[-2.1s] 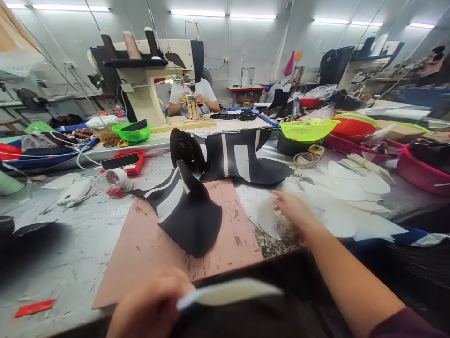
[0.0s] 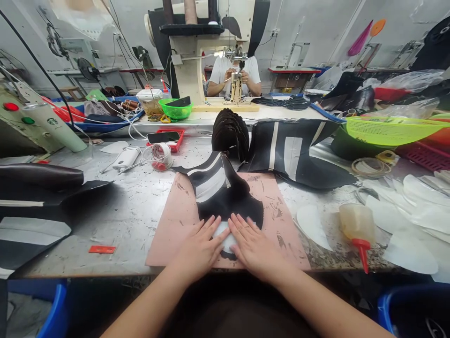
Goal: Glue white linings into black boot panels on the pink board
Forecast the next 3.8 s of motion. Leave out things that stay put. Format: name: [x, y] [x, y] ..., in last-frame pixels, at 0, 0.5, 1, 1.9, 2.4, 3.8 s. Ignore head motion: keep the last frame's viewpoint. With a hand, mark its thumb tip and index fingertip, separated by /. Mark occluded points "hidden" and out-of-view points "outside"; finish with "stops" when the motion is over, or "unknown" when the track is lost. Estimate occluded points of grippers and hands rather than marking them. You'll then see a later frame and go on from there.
white half-round lining: [225, 236] [229, 270] [256, 256] stops
black boot panel with white strips: [224, 194] [231, 207] [231, 208] [232, 213] stops
glue bottle with red nozzle: [358, 227] [358, 227] [358, 227] [356, 186] [297, 171] [301, 184]
left hand: [221, 245]/[230, 227] [225, 222]/[228, 213] [246, 229]/[260, 209] [264, 232]/[254, 195] [260, 236]/[254, 198] [263, 236]/[255, 199]
right hand: [230, 245]/[226, 222] [240, 272]/[224, 246] unknown

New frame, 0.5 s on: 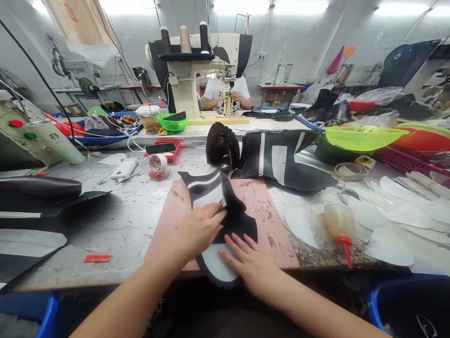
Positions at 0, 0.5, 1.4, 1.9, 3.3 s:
white half-round lining: [219, 263] [238, 244] stops
glue bottle with red nozzle: [340, 224] [340, 224] [332, 187] [282, 176] [286, 187]
left hand: [218, 226]/[222, 217] [239, 233]/[252, 213] [256, 235]/[247, 201] [253, 239]/[247, 203] [256, 239]/[248, 205]

